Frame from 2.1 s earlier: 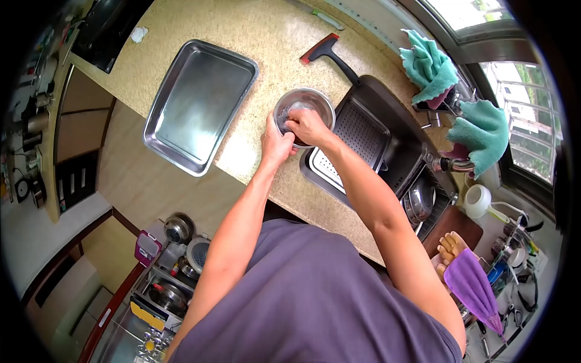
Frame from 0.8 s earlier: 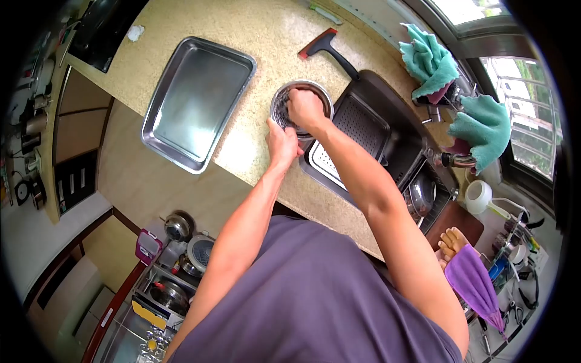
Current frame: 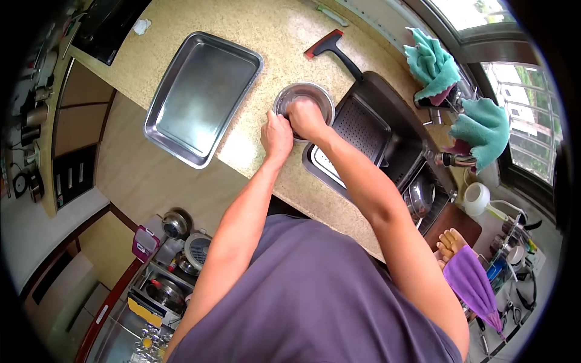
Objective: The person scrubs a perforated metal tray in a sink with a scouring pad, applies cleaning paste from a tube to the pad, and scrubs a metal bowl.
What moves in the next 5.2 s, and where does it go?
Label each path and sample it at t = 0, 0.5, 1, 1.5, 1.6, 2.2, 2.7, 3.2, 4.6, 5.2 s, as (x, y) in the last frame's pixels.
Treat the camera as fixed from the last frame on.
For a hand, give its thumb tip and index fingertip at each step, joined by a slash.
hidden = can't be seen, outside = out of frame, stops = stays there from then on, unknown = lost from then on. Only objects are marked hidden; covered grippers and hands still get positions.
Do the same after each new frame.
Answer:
small grey scouring pad: (287, 106) (284, 109) hidden hidden hidden (298, 94) hidden hidden (289, 117) (285, 108)
left hand: (283, 117)/(276, 119) (281, 116)/(276, 118) (280, 115)/(274, 117) (276, 117)/(271, 120) (276, 117)/(271, 119) (275, 113)/(270, 115) (276, 112)/(272, 115) (277, 111)/(273, 115) (277, 109)/(269, 110) (274, 110)/(267, 111)
right hand: (292, 115)/(292, 115) (289, 114)/(287, 114) (293, 123)/(293, 123) (287, 118)/(286, 119) (294, 124)/(292, 124) (300, 106)/(299, 105) (297, 119)/(296, 117) (296, 119)/(292, 117) (295, 142)/(284, 116) (290, 138)/(282, 111)

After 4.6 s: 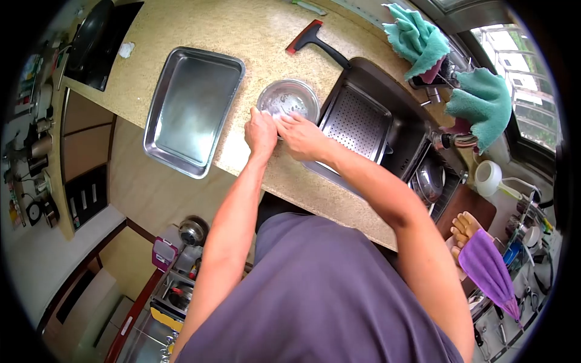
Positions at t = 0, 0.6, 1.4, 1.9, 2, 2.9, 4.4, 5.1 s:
small grey scouring pad: (278, 117) (272, 108) (279, 121) (285, 122) (296, 123) (280, 120) (276, 110) (276, 114)
left hand: (264, 111)/(258, 112) (262, 113)/(256, 114) (260, 96)/(258, 94) (261, 100)/(259, 98) (262, 99)/(260, 97) (262, 100)/(261, 103) stops
right hand: (287, 141)/(272, 117) (282, 138)/(270, 112) (290, 141)/(281, 127) (290, 140)/(282, 128) (301, 141)/(292, 130) (289, 144)/(283, 126) (277, 140)/(271, 119) (273, 140)/(272, 121)

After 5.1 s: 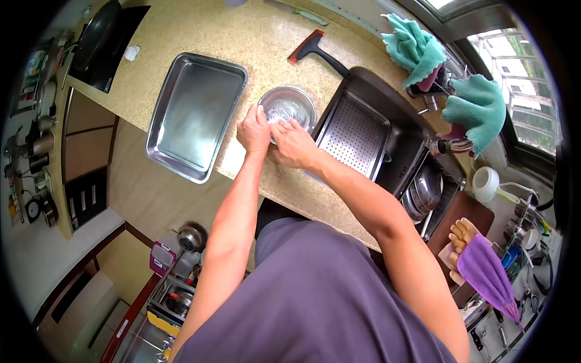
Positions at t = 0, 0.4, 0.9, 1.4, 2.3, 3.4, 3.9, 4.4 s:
small grey scouring pad: (277, 122) (286, 128) (275, 112) (306, 125) (290, 130) (303, 125) (300, 128) (289, 141)
left hand: (263, 106)/(262, 109) (264, 105)/(263, 107) (263, 107)/(263, 109) (266, 107)/(264, 109) (268, 125)/(260, 120) (268, 125)/(261, 118) (271, 114)/(264, 110) (267, 122)/(261, 112)
right hand: (274, 147)/(273, 128) (287, 160)/(285, 137) (273, 147)/(274, 120) (308, 145)/(303, 136) (292, 146)/(292, 142) (305, 142)/(302, 136) (304, 146)/(302, 139) (284, 169)/(287, 146)

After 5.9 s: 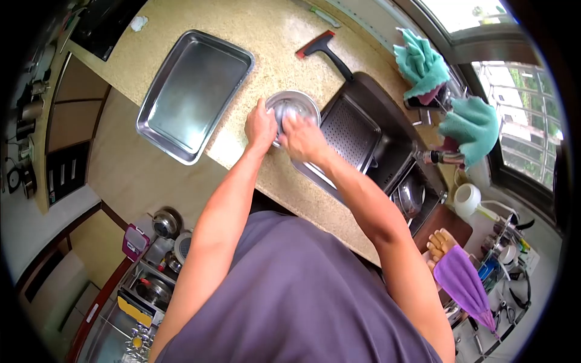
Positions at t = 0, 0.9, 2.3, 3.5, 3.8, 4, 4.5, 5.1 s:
small grey scouring pad: (290, 116) (295, 117) (282, 113) (278, 109) (277, 112) (281, 114) (290, 118) (290, 118)
right hand: (279, 139)/(286, 125) (280, 130)/(297, 121) (287, 128)/(279, 118) (284, 113)/(285, 111) (285, 125)/(285, 125) (295, 124)/(295, 123) (293, 127)/(294, 127) (297, 131)/(299, 131)

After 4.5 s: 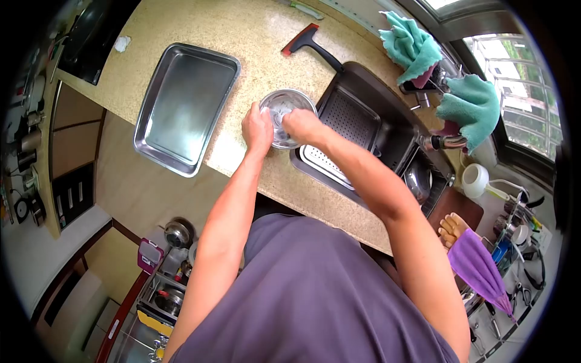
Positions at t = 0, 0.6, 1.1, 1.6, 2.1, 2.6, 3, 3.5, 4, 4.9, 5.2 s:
round metal bowl: (288, 118) (287, 118) (287, 116) (290, 112) (288, 118) (291, 117) (310, 128) (322, 173) (315, 175) stops
small grey scouring pad: (284, 118) (284, 119) (285, 133) (302, 121) (300, 126) (304, 117) (317, 143) (336, 171) hidden hidden hidden
left hand: (266, 109)/(261, 106) (267, 107)/(261, 109) (266, 107)/(260, 106) (268, 101)/(261, 94) (264, 113)/(259, 104) (267, 114)/(261, 104) (291, 140)/(288, 125) (308, 180)/(305, 165) (300, 184)/(301, 168) (302, 184)/(304, 171) (302, 184)/(304, 172)
right hand: (288, 127)/(289, 127) (292, 131)/(295, 130) (283, 153)/(277, 142) (298, 139)/(294, 127) (300, 142)/(292, 133) (305, 137)/(300, 127) (313, 160)/(309, 150) (336, 185)/(339, 185) (314, 177)/(313, 174) (312, 169)/(312, 169) (314, 164)/(314, 163)

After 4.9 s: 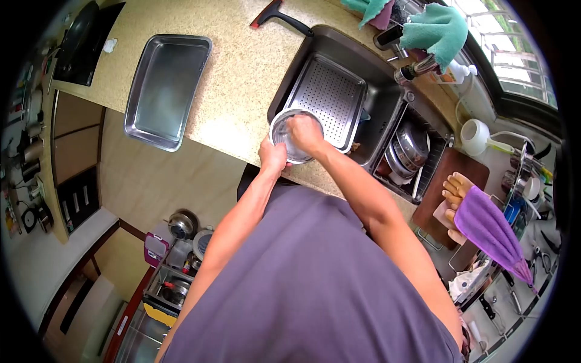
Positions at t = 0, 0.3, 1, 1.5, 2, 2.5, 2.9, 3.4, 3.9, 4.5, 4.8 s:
right hand: (291, 130)/(292, 131) (294, 126)/(294, 125) (293, 124)/(292, 124) (304, 133)/(305, 135) (292, 133)/(291, 133) (300, 127)/(301, 126) (290, 145)/(292, 146) (291, 127)/(293, 128) (292, 132)/(292, 131) (303, 136)/(304, 136) (303, 128)/(303, 127)

